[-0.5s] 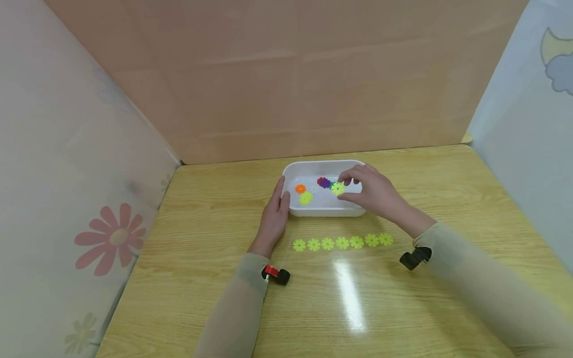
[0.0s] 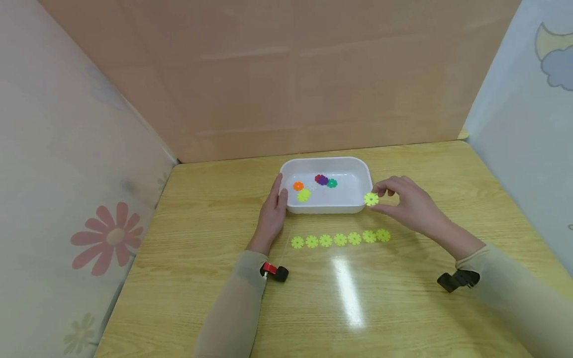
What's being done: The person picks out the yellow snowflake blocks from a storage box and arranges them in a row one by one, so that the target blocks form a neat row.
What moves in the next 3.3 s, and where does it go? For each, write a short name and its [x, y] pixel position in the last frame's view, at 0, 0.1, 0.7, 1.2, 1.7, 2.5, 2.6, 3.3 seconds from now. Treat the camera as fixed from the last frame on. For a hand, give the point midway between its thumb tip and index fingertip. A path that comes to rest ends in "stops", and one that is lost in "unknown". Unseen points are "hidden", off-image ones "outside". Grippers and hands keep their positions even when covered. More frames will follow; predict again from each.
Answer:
yellow snowflake block: [371, 199] [377, 201] [397, 216] [398, 227] [397, 232] stops
right hand: [379, 203] [385, 205] [406, 221] [407, 231] [405, 235] [393, 212] [387, 207] [330, 187]

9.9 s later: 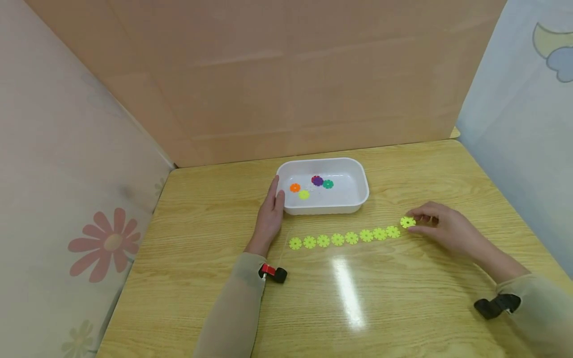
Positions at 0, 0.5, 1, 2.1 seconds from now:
right hand: [416, 225] [415, 231] [414, 232] [351, 189]

